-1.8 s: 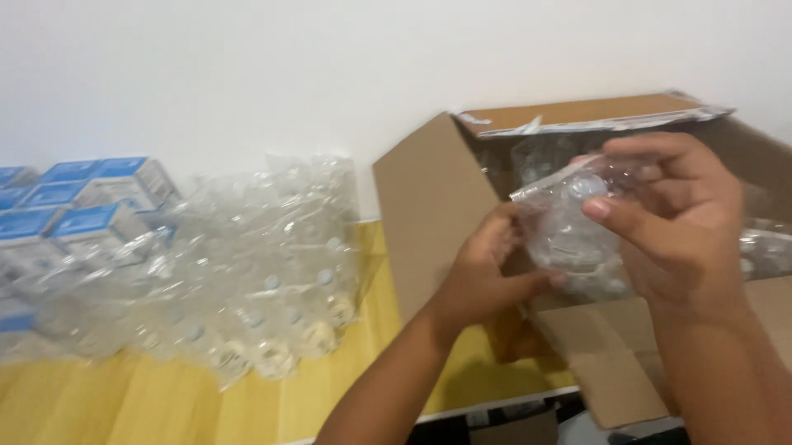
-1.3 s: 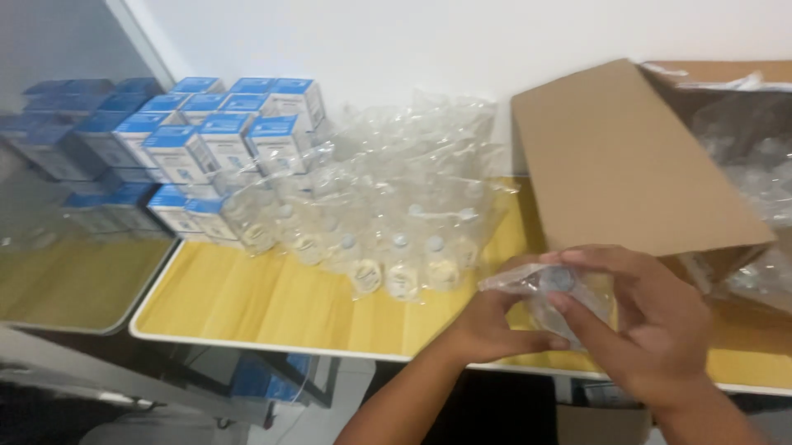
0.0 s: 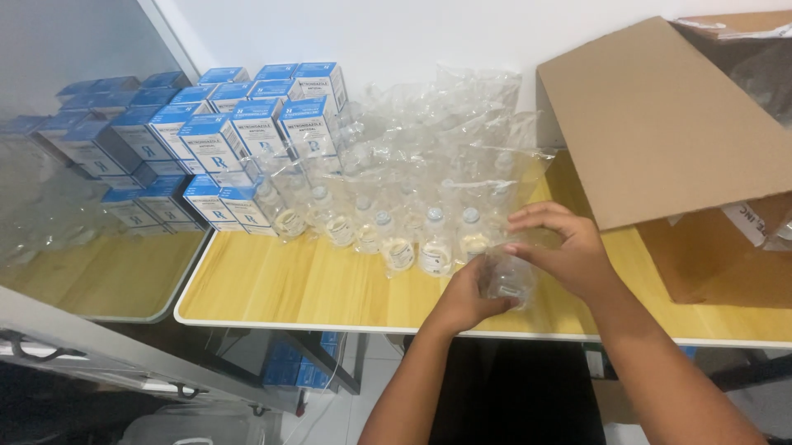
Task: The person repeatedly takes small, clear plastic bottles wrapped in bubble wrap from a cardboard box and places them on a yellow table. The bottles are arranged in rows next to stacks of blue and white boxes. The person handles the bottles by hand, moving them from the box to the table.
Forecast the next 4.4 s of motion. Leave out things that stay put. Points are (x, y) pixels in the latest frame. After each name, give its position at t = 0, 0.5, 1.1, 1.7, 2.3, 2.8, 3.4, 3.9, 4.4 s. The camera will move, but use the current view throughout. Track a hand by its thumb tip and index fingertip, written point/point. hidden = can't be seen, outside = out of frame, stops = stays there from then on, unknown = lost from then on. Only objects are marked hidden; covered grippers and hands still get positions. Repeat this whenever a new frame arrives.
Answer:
clear bottle in plastic wrap: (510, 277) (512, 274) (507, 269) (516, 267) (516, 270) (516, 272) (583, 200) (537, 136) (538, 130)
open cardboard box: (705, 171) (705, 171) (705, 171) (705, 171) (705, 171) (748, 173) outside outside (791, 134)
left hand: (516, 303)/(505, 260) (515, 304)/(496, 259) (514, 295)/(507, 262) (513, 295)/(510, 266) (513, 299)/(511, 268) (513, 300)/(513, 266) (589, 226)/(571, 196) (547, 158)/(516, 144) (550, 155)/(514, 141)
right hand: (512, 248)/(513, 228) (510, 236)/(513, 231) (533, 215)/(529, 218) (537, 214)/(530, 214) (547, 215)/(538, 213) (585, 179)/(600, 152) (707, 91)/(745, 39) (672, 131)/(676, 103) (676, 115)/(658, 104)

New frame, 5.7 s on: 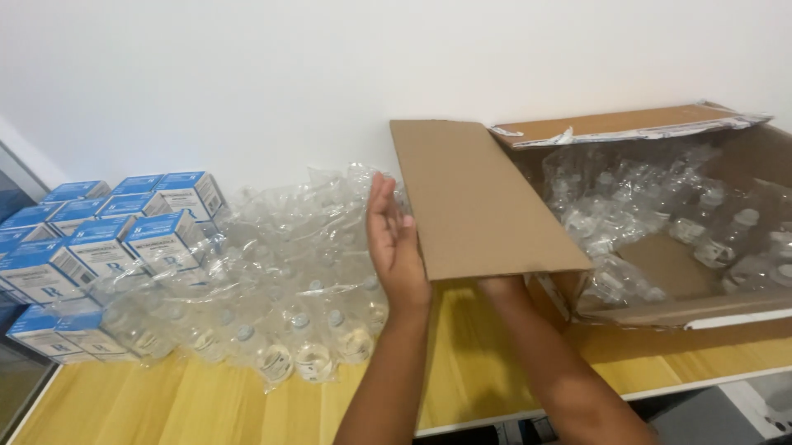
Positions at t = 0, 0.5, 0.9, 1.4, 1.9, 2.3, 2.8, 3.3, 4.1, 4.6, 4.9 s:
clear bottle in plastic wrap: hidden hidden hidden (530, 187) (561, 204) (584, 217) (610, 231) (641, 241) (422, 361) (373, 382) (368, 391)
open cardboard box: (631, 235) (656, 242) (663, 231) (667, 234) (680, 230) (691, 230) (502, 281) stops
left hand: (409, 219)/(391, 183) (510, 230)/(521, 208) (543, 237)/(554, 227) (527, 214)/(538, 209) (555, 204)/(545, 199) (549, 207)/(542, 197) (595, 203)/(596, 206) (664, 190)/(674, 135) (413, 397)/(415, 335) (375, 410)/(369, 363) (374, 414)/(369, 367)
right hand: (489, 227)/(488, 210) (450, 370)/(442, 337) (590, 287)/(569, 255) (572, 296)/(575, 294) (586, 307)/(593, 320) (587, 311)/(594, 320) (597, 278)/(640, 220) (605, 279)/(621, 239) (396, 402)/(410, 348) (367, 430)/(384, 369) (382, 377)/(387, 346)

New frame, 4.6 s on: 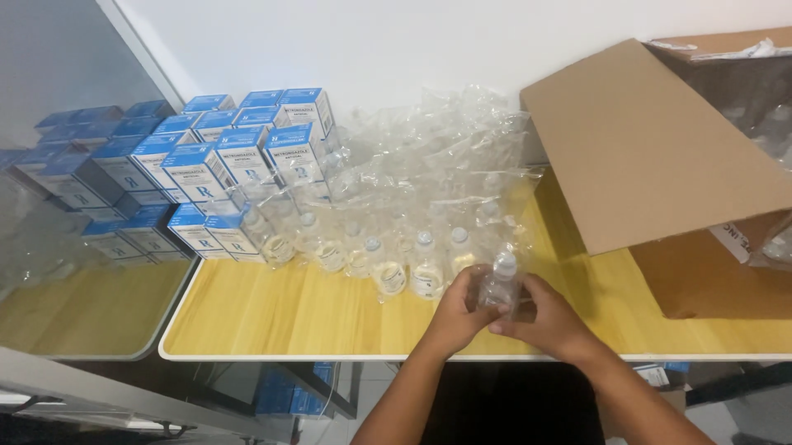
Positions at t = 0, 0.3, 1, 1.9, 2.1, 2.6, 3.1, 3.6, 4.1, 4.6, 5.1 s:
clear bottle in plastic wrap: (500, 287) (497, 293) (498, 292) (497, 292) (498, 292) (499, 295) (495, 302) (498, 298) (488, 307) (500, 297) (500, 297)
left hand: (503, 310)/(495, 271) (503, 313)/(494, 274) (509, 324)/(498, 277) stops
right hand: (493, 327)/(506, 279) (514, 282)/(515, 256) (522, 256)/(514, 252) (540, 230)/(522, 213) (496, 264)/(494, 240) (511, 237)/(504, 228) (486, 275)/(475, 250) (489, 248)/(489, 245) (480, 278)/(478, 278) (496, 255)/(485, 239) (495, 245)/(496, 230)

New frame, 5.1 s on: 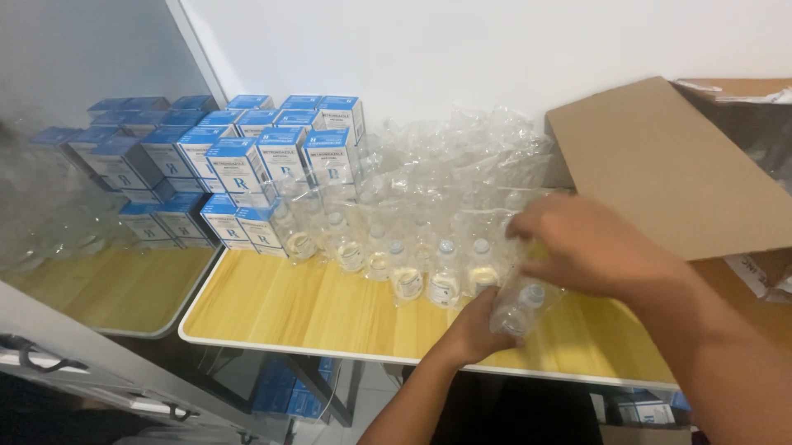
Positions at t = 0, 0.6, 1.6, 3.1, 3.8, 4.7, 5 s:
clear bottle in plastic wrap: (517, 310) (507, 301) (506, 297) (509, 298) (516, 296) (509, 316) (402, 292)
left hand: (522, 345)/(509, 295) (516, 317)/(510, 290) (519, 329)/(512, 294) (521, 333)/(508, 296) (529, 336)/(513, 295) (524, 350)/(506, 314) (417, 316)/(402, 289)
right hand: (521, 257)/(522, 243) (512, 280)/(544, 231) (529, 259)/(521, 254) (523, 247)/(524, 236) (535, 229)/(529, 230) (539, 235)/(512, 244) (431, 294)/(437, 254)

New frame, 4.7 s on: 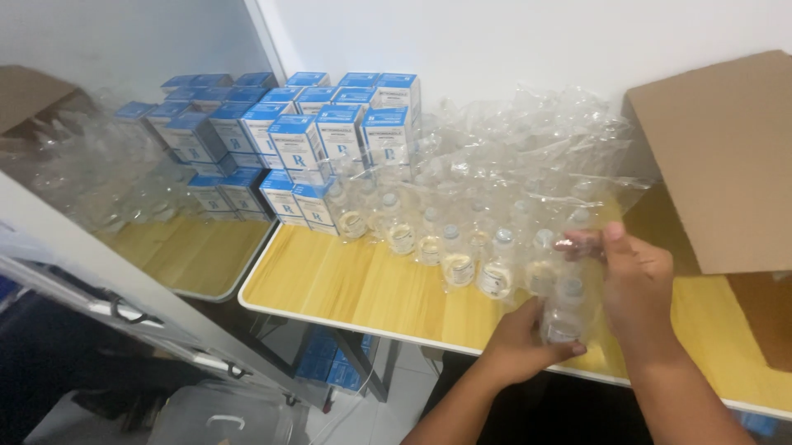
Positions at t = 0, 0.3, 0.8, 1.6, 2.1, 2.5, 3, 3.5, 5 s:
clear bottle in plastic wrap: (564, 313) (447, 278) (343, 233) (341, 227) (347, 244) stops
open cardboard box: (742, 204) (742, 204) (742, 204) (742, 204) (742, 204) (742, 204) outside outside outside
left hand: (579, 350)/(559, 310) (463, 304)/(448, 276) (352, 250)/(333, 229) (358, 251)/(324, 224) (395, 248)/(338, 229) outside outside outside outside
right hand: (610, 227)/(575, 235) (481, 283)/(489, 242) (349, 280)/(354, 238) (377, 310)/(375, 287) outside outside outside outside outside

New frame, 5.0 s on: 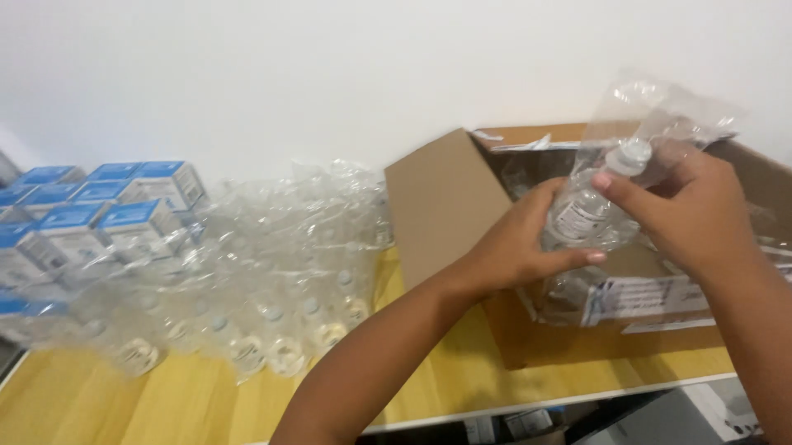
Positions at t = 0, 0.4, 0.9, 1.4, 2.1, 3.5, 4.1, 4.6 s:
clear bottle in plastic wrap: (596, 198) (412, 283) (320, 373) (322, 376) (327, 381) (322, 363) (308, 349) (323, 385)
left hand: (593, 256)/(571, 182) (426, 341)/(408, 256) (333, 413)/(318, 355) (332, 418)/(316, 371) (336, 425)/(318, 378) (326, 405)/(318, 365) (318, 393)/(301, 358) (331, 434)/(330, 374)
right hand: (595, 189)/(612, 178) (410, 267)/(409, 241) (327, 347)/(322, 335) (331, 350)/(327, 337) (367, 311)/(354, 299) (344, 320)/(344, 309) (347, 378)/(347, 370) (333, 362)/(327, 341)

